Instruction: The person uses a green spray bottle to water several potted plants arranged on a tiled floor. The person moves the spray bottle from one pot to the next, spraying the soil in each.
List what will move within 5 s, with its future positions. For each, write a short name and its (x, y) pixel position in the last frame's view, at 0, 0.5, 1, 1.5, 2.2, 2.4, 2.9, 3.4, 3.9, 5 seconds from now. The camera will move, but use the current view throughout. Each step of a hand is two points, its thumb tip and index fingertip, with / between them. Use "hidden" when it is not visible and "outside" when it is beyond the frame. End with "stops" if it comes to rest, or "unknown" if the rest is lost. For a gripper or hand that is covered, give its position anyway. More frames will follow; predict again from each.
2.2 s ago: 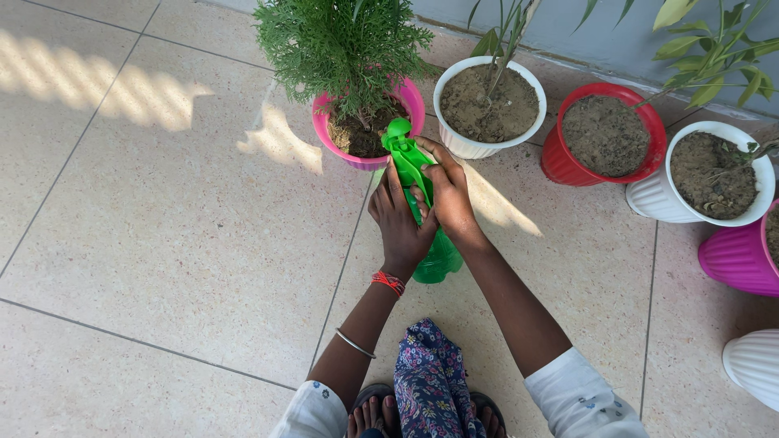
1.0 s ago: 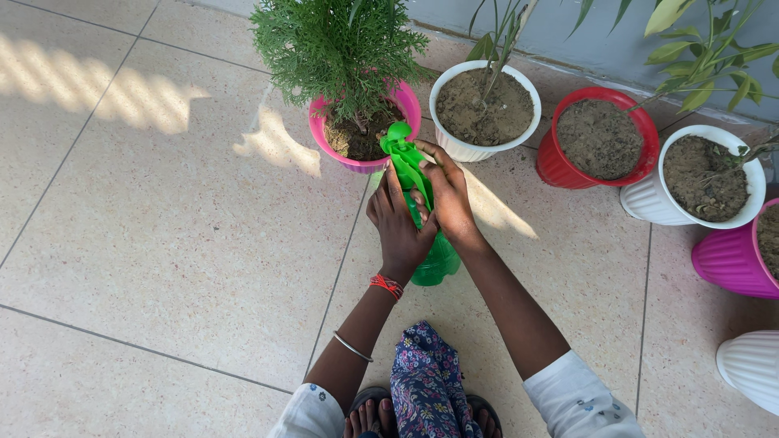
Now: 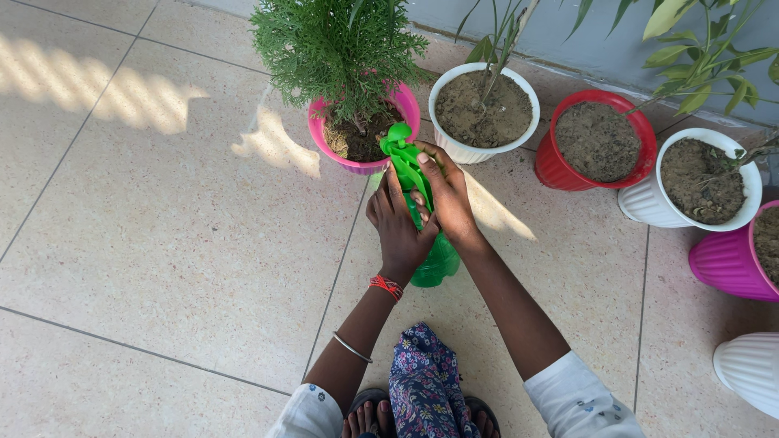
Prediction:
green spray bottle: (420, 208) (418, 207) (418, 207) (417, 206) (418, 207) (418, 207) (418, 208) (418, 207) (419, 208) (506, 216)
left hand: (444, 212)/(388, 166) (442, 211)/(385, 166) (442, 210)/(387, 165) (440, 209)/(384, 167) (440, 211)/(384, 168) (441, 210)/(385, 168) (442, 211)/(386, 168) (440, 209)/(384, 168) (440, 213)/(388, 168) (508, 213)/(494, 165)
right hand: (424, 154)/(412, 146) (420, 161)/(409, 148) (420, 160)/(411, 146) (422, 169)/(405, 146) (423, 170)/(407, 146) (417, 159)/(408, 148) (418, 157)/(408, 148) (418, 162)/(406, 147) (421, 163)/(409, 148) (519, 185)/(524, 154)

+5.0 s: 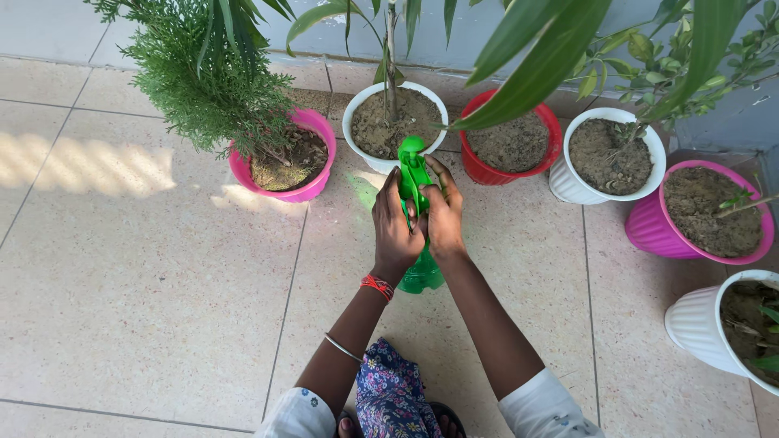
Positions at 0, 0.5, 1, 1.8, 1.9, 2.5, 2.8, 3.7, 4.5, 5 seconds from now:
green spray bottle: (417, 217) (419, 210) (415, 210) (414, 210) (414, 210) (414, 211) (411, 210) (412, 210) (420, 210) (497, 226)
left hand: (420, 214)/(393, 171) (422, 216)/(397, 169) (421, 211)/(392, 168) (425, 217)/(392, 167) (424, 215)/(392, 168) (424, 216)/(392, 168) (420, 212)/(389, 167) (415, 204)/(391, 168) (428, 210)/(405, 165) (503, 240)/(493, 182)
right hand: (421, 186)/(423, 156) (429, 177)/(427, 151) (425, 179)/(420, 152) (426, 168)/(421, 154) (425, 170)/(418, 154) (425, 175)/(420, 152) (419, 170)/(417, 156) (418, 171)/(420, 154) (437, 183)/(436, 155) (517, 205)/(525, 176)

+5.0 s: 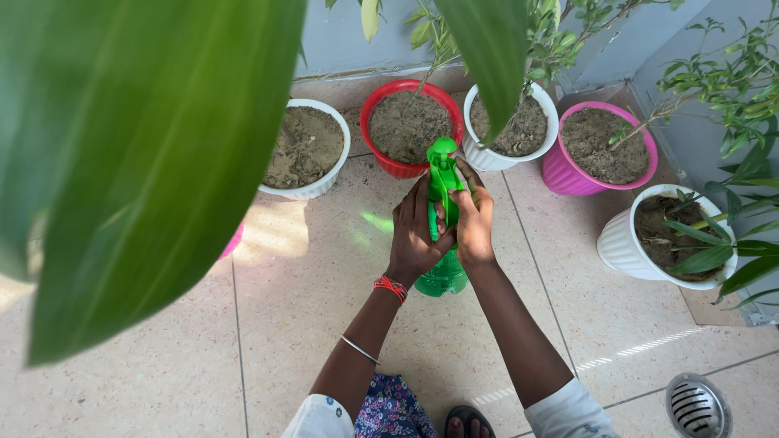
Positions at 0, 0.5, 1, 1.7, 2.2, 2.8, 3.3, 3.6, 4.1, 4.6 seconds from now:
green spray bottle: (443, 217) (460, 211) (447, 209) (446, 202) stops
left hand: (453, 227)/(426, 175) (444, 177)/(441, 163) (455, 174)/(443, 147) (456, 170)/(434, 144) (456, 165)/(429, 144) (455, 166)/(429, 148) (456, 167)/(428, 148) (455, 166)/(429, 149) stops
right hand: (455, 192)/(453, 160) (462, 182)/(472, 157) (443, 181)/(459, 157) (440, 180)/(462, 146) (436, 179)/(459, 146) stops

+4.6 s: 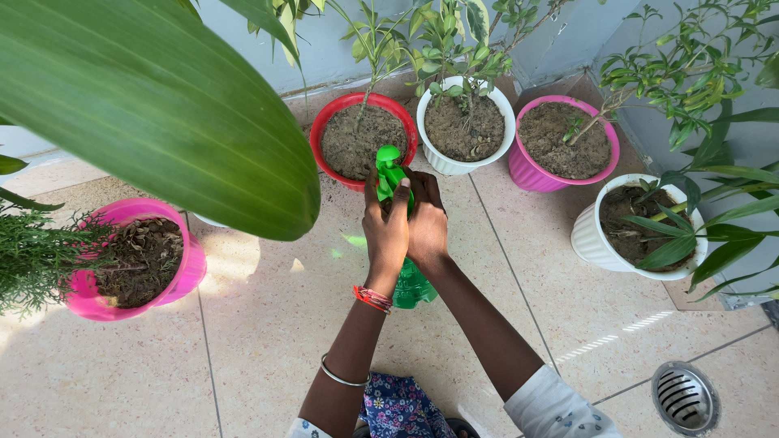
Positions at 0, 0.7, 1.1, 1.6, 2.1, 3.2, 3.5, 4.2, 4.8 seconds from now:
left hand: (404, 186)/(376, 172) (398, 185)/(371, 171) (395, 188)/(371, 169) (394, 191)/(377, 168) (404, 184)/(388, 163) (397, 189)/(376, 162) (393, 191)/(377, 163) stops

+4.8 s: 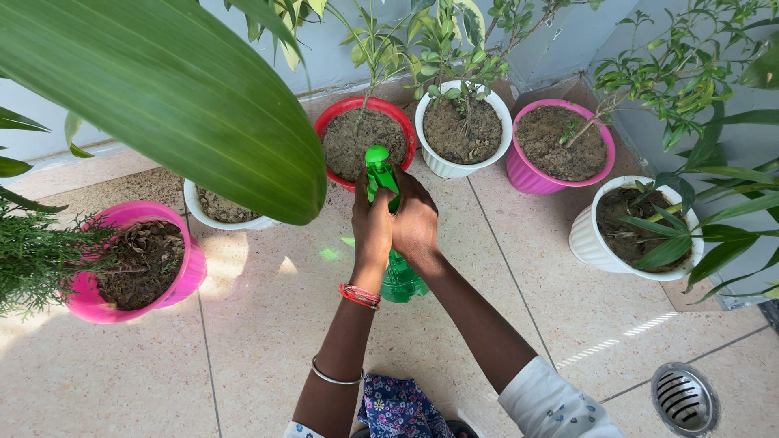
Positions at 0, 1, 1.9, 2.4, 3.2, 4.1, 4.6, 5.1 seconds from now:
green spray bottle: (389, 225) (391, 225) (391, 224) (390, 224) (391, 224) (390, 224) (393, 224) (430, 222)
left hand: (386, 189)/(370, 167) (391, 192)/(369, 162) (391, 191)/(372, 162) (391, 190)/(370, 163) (374, 187)/(365, 167) (372, 189)/(363, 166) (378, 190)/(367, 166) (440, 206)/(434, 170)
right hand: (377, 193)/(396, 164) (378, 192)/(395, 160) (378, 192)/(395, 160) (376, 194)/(395, 160) (378, 200)/(394, 191) (376, 202)/(391, 184) (379, 200)/(396, 183) (439, 210)/(463, 183)

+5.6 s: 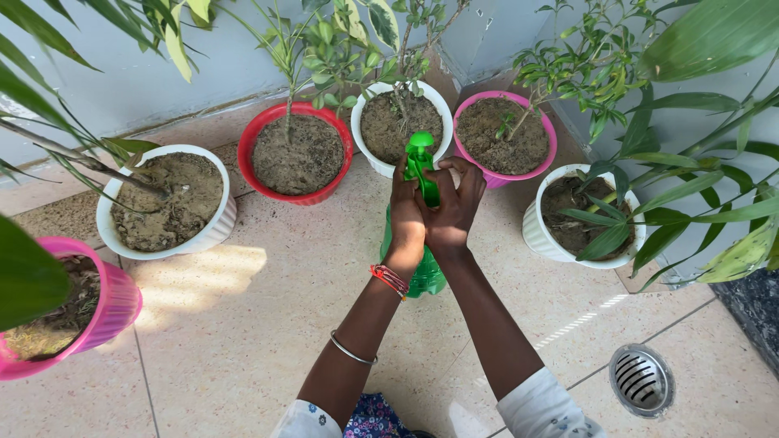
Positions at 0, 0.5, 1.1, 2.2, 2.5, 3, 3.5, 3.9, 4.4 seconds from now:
green spray bottle: (415, 215) (426, 209) stops
right hand: (414, 190)/(428, 174) (425, 181)/(442, 166) (422, 178)/(436, 160) (423, 179)/(440, 155) (422, 178)/(434, 167) (425, 177)/(438, 168) (427, 177)/(441, 169) (426, 177)/(439, 168) (425, 174)/(440, 161)

